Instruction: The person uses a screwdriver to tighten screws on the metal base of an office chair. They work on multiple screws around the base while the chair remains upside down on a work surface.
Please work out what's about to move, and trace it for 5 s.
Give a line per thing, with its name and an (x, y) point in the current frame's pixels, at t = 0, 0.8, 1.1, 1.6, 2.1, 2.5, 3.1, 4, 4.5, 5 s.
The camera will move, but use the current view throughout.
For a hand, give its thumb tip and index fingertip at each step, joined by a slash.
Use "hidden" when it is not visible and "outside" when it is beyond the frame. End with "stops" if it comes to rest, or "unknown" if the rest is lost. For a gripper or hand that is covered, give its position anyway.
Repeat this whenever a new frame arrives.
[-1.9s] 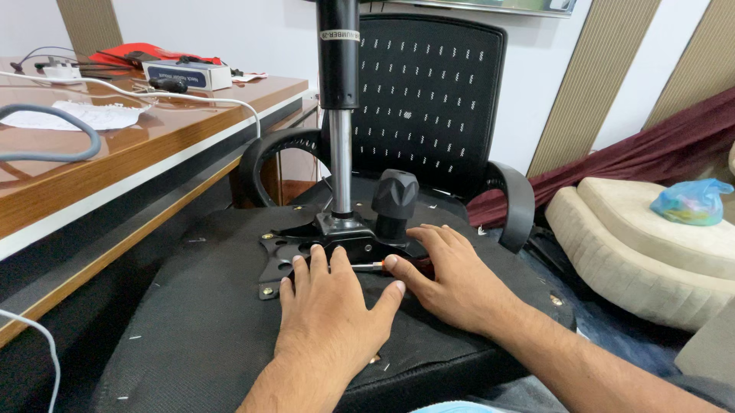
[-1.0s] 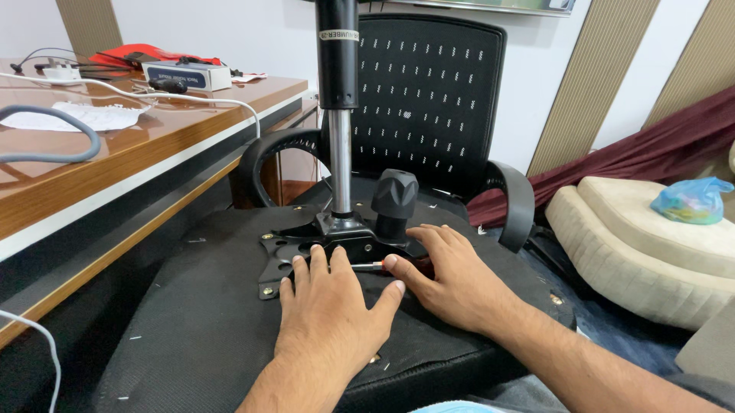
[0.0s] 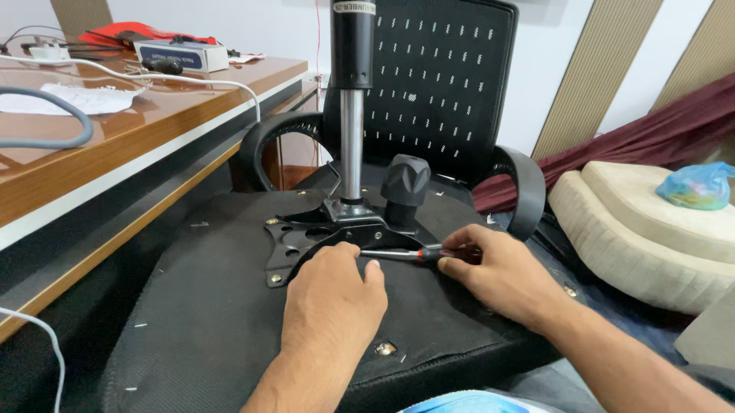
red and black screwdriver: (425, 254) (447, 245) (446, 248) (441, 262) (474, 224) (480, 190) (434, 165) (437, 175) (441, 179) (448, 175)
black office chair seat with metal base and gas lift: (353, 224) (353, 224) (353, 224) (353, 224) (347, 225) (346, 228) (337, 225) stops
left hand: (380, 263)/(355, 257) (352, 251)/(304, 234) (310, 261)/(300, 253) (358, 258)/(342, 217) (359, 243)/(345, 195) (353, 227)/(330, 208) (342, 211)/(313, 216) (342, 194)/(314, 251) (342, 173)/(321, 224) (337, 168)/(325, 230)
right hand: (440, 259)/(449, 246) (480, 245)/(475, 244) (487, 242)/(482, 241) (456, 262)/(459, 260) (506, 232)/(497, 220) (485, 182)/(473, 183) (410, 145)/(409, 155) (415, 158)/(419, 172) (418, 158)/(423, 175) (422, 155)/(422, 167)

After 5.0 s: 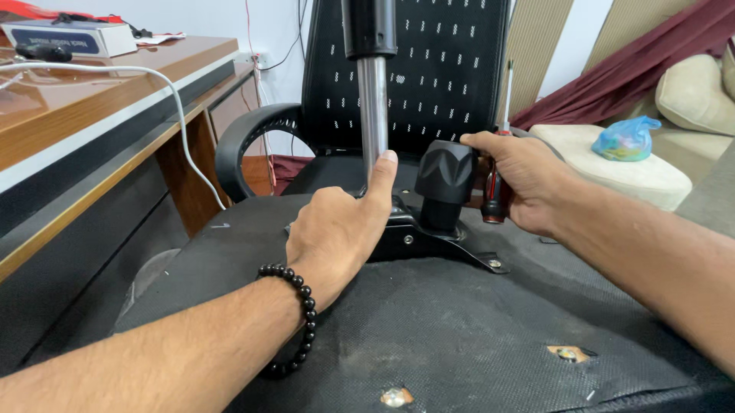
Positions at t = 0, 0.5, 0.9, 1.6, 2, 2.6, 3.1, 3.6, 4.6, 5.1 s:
red and black screwdriver: (500, 155) (497, 150) (494, 173) (506, 185) (506, 181) (489, 249) (500, 287) (496, 283) (477, 289) (472, 290)
left hand: (388, 157)/(364, 229) (403, 164)/(359, 231) (393, 187)/(353, 233) (390, 190)/(350, 227) (387, 195)/(343, 221) (360, 190)/(346, 207) (369, 203)/(346, 214) (385, 211)/(349, 211) stops
right hand: (466, 135)/(466, 148) (470, 135)/(468, 154) (473, 138)/(456, 171) (490, 136)/(493, 187) (496, 129)/(484, 181) (486, 282)/(490, 253) (511, 311)/(518, 294) (505, 309)/(507, 281) (478, 310)/(484, 277) (452, 310)/(476, 294)

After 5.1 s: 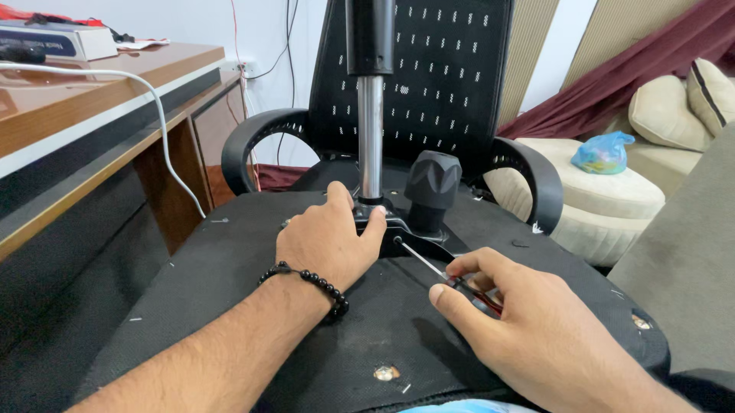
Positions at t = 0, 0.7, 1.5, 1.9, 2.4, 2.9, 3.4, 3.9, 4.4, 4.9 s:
red and black screwdriver: (455, 282) (456, 280) (457, 283) (454, 283) (455, 281) (459, 285) (460, 282) (463, 284) (466, 303) (474, 276)
left hand: (378, 216)/(345, 217) (378, 216)/(345, 213) (380, 216)/(345, 216) (382, 225)/(347, 213) (402, 232)/(377, 209) (415, 251)/(379, 216) (413, 253)/(380, 213) (431, 283)/(432, 253) (430, 276)/(431, 259) (429, 268)/(434, 258)
right hand: (437, 298)/(458, 287) (443, 293)/(461, 276) (442, 302)/(463, 279) (463, 296)/(489, 303) (460, 300)/(485, 303) (440, 309)/(481, 310) (453, 296)/(487, 314) (465, 311)/(491, 295) (450, 366)/(446, 280) (483, 306)/(488, 255)

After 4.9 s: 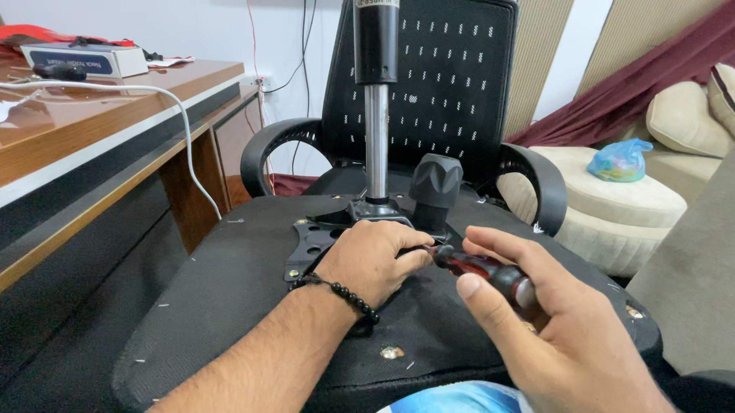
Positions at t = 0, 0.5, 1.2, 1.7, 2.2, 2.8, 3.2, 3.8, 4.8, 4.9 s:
red and black screwdriver: (469, 264) (467, 254) (463, 257) (467, 262) (474, 251) (473, 254) (470, 265) (467, 256) (462, 239) (455, 233)
right hand: (476, 291)/(482, 246) (508, 268)/(521, 266) (478, 296)/(484, 250) (473, 296)/(478, 252) (494, 285)/(495, 239) (490, 291)/(497, 247) (481, 305)/(485, 255) (489, 303)/(491, 242) (438, 262)/(444, 213) (441, 261)/(438, 212)

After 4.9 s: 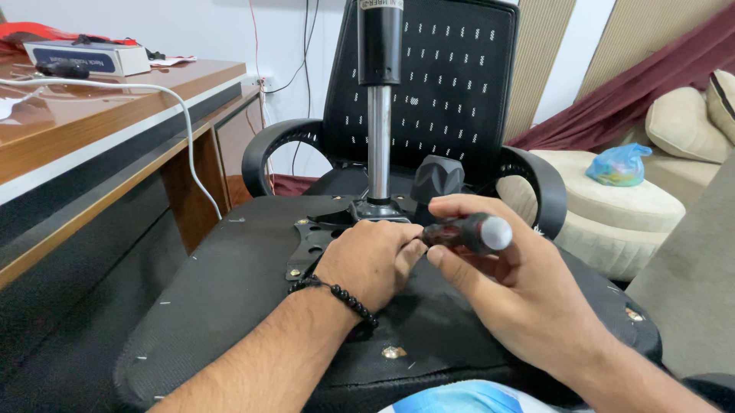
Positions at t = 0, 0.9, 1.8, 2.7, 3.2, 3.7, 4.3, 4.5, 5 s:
red and black screwdriver: (455, 234) (449, 242) (449, 240) (452, 233) (456, 236) (469, 230) (451, 249) (457, 243) (456, 249)
left hand: (422, 244)/(418, 252) (418, 246)/(427, 244) (416, 249)/(424, 243) (425, 247)/(429, 242) (424, 248)/(427, 245) (425, 245)/(425, 242) (434, 248)/(435, 245) stops
right hand: (440, 262)/(438, 213) (431, 263)/(449, 225) (443, 267)/(436, 217) (452, 264)/(469, 222) (459, 268)/(461, 215) (473, 253)/(484, 207) (443, 271)/(454, 222) (458, 277)/(459, 211) (458, 280)/(450, 223)

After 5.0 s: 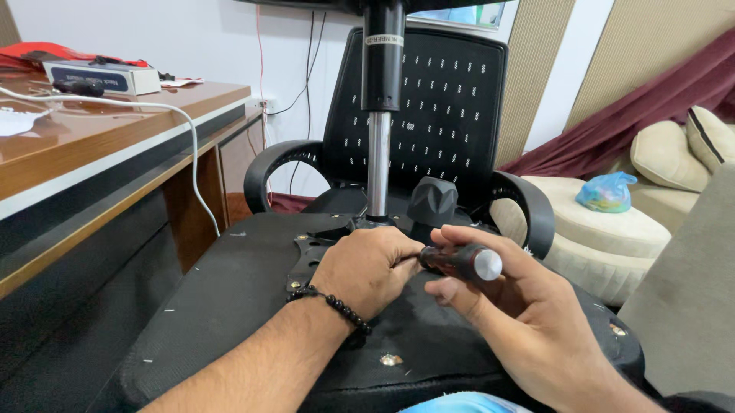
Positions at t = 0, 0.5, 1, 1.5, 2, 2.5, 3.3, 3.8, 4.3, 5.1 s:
red and black screwdriver: (450, 260) (447, 256) (454, 262) (450, 258) (451, 258) (452, 265) (452, 266) (450, 277) (461, 268) (459, 254)
left hand: (420, 262)/(429, 255) (420, 257)/(430, 250) (421, 261)/(429, 252) (419, 259)/(430, 252) (417, 259)/(432, 251) (419, 263)/(432, 256) (419, 265)/(426, 256) (425, 277)/(436, 257) (426, 268)/(429, 257) (428, 261)/(422, 252)
right hand: (452, 289)/(445, 236) (462, 285)/(450, 230) (451, 290)/(453, 238) (452, 289)/(448, 231) (455, 287)/(459, 231) (440, 288)/(451, 236) (455, 298)/(445, 243) (437, 310)/(435, 253) (448, 289)/(468, 251) (475, 289)/(479, 233)

